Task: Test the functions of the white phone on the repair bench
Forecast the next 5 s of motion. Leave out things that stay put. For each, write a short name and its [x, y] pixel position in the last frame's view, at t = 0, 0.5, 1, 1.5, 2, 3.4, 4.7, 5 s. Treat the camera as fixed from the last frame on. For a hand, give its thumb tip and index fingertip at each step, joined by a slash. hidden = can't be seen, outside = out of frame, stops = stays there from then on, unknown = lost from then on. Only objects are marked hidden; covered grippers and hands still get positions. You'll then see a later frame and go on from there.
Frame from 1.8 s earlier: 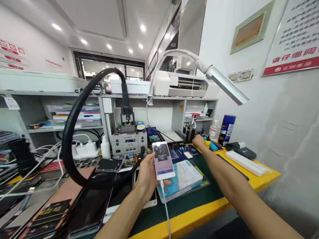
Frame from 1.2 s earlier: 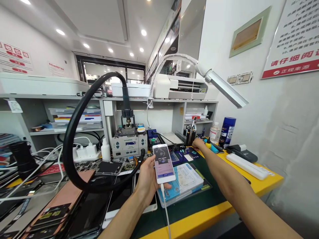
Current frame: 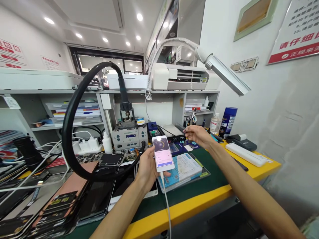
thin dark metal tool: [180, 129] [176, 140] [173, 148] [173, 147] [173, 147] [176, 143] [168, 155] [168, 155]
right hand: [185, 129]/[186, 131] [179, 141]/[179, 138] [172, 150]/[173, 149] [173, 147]/[175, 148] [172, 146]/[176, 151] [178, 141]/[179, 144] [169, 157]/[167, 159] [169, 156]/[168, 157]

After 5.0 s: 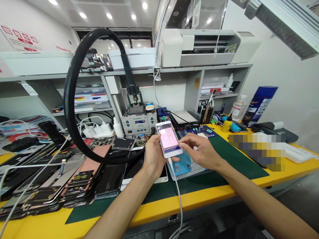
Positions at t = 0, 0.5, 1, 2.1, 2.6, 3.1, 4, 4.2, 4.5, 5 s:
thin dark metal tool: [179, 143] [179, 142] [179, 143] [181, 139] [179, 143] [178, 145] [178, 144] [178, 144] [182, 135] [181, 134]
left hand: [162, 135]/[172, 132] [162, 134]/[172, 132] [162, 134]/[172, 132] [169, 139]/[172, 136] [164, 136]/[174, 135] [163, 135]/[173, 134] stops
right hand: [181, 144]/[179, 146] [181, 145]/[178, 146] [180, 145]/[178, 147] [182, 142]/[181, 144] [180, 142]/[178, 143] [179, 146]/[175, 145] [180, 145]/[176, 143] [180, 145]/[176, 143] [183, 138]/[181, 135] [182, 136]/[181, 133]

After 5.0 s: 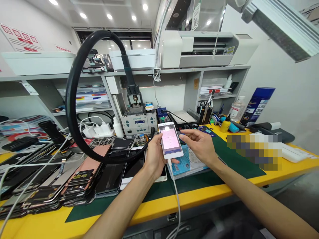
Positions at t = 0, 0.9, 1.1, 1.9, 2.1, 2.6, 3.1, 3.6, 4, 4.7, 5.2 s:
left hand: [163, 133]/[173, 131] [166, 134]/[176, 132] [166, 133]/[177, 132] [166, 134]/[177, 132] [165, 134]/[177, 132] [164, 133]/[177, 133] [164, 133]/[177, 132] [167, 136]/[176, 133] [173, 140]/[175, 136] [168, 138]/[175, 136] [165, 133]/[174, 133]
right hand: [181, 136]/[180, 133] [180, 137]/[178, 135] [179, 138]/[178, 135] [180, 137]/[178, 136] [180, 136]/[179, 135] [180, 137]/[180, 136] [180, 136]/[181, 137] [180, 136]/[181, 137] [183, 133]/[184, 134] [185, 131]/[187, 133] [186, 129]/[187, 130]

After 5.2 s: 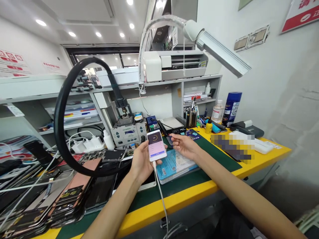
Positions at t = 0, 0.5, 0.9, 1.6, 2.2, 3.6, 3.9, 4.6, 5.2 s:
white charging cable: [162, 199] [157, 196] [157, 191] [161, 185] [162, 187] [161, 193] [161, 192] [157, 192] [158, 194]
thin dark metal tool: [168, 137] [169, 132] [168, 133] [169, 134] [168, 135] [169, 143] stops
left hand: [151, 141]/[161, 140] [148, 141]/[157, 139] [148, 139]/[158, 139] [152, 138]/[161, 138] [151, 140]/[160, 139] [152, 141]/[163, 140] [153, 141]/[164, 141] [152, 141]/[166, 145] [151, 140]/[165, 142]
right hand: [171, 135]/[172, 136] [173, 134]/[172, 134] [173, 135]/[171, 135] [171, 136]/[170, 136] [170, 140]/[169, 137] [170, 144]/[164, 136] [169, 144]/[164, 134] stops

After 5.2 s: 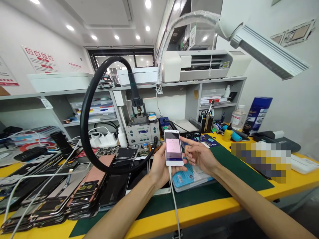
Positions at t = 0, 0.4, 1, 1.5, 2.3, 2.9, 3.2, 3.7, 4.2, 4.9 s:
left hand: [168, 143]/[183, 146] [167, 143]/[182, 146] [166, 143]/[181, 144] [162, 141]/[179, 143] [159, 139]/[178, 140] [159, 139]/[176, 140] [160, 139]/[176, 140] [164, 142]/[177, 142] [175, 158]/[179, 149] [165, 143]/[176, 143]
right hand: [187, 149]/[179, 136] [187, 150]/[179, 139] [186, 146]/[181, 140] [185, 141]/[188, 142] [183, 142]/[187, 149] [183, 141]/[190, 150] [183, 142]/[189, 149] [184, 142]/[187, 145] [187, 144]/[186, 141] [186, 146]/[184, 142]

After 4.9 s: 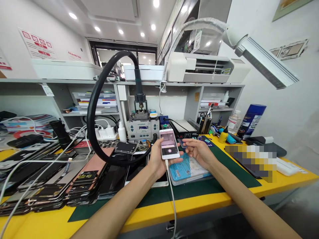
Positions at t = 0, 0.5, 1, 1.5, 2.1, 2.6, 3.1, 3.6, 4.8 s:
thin dark metal tool: [183, 143] [181, 145] hidden hidden hidden [179, 137] [183, 137] [180, 140] hidden
left hand: [166, 139]/[176, 140] [168, 142]/[177, 143] [164, 138]/[176, 139] [165, 138]/[176, 139] [164, 137]/[177, 139] [169, 144]/[176, 141] [170, 147]/[176, 143] [167, 143]/[176, 141] [170, 149]/[179, 141]
right hand: [185, 143]/[183, 140] [183, 145]/[179, 143] [177, 141]/[174, 140] [176, 139]/[174, 138] [174, 141]/[171, 139] [180, 136]/[176, 133] [184, 137]/[181, 133] [183, 141]/[178, 137] [180, 142]/[177, 140]

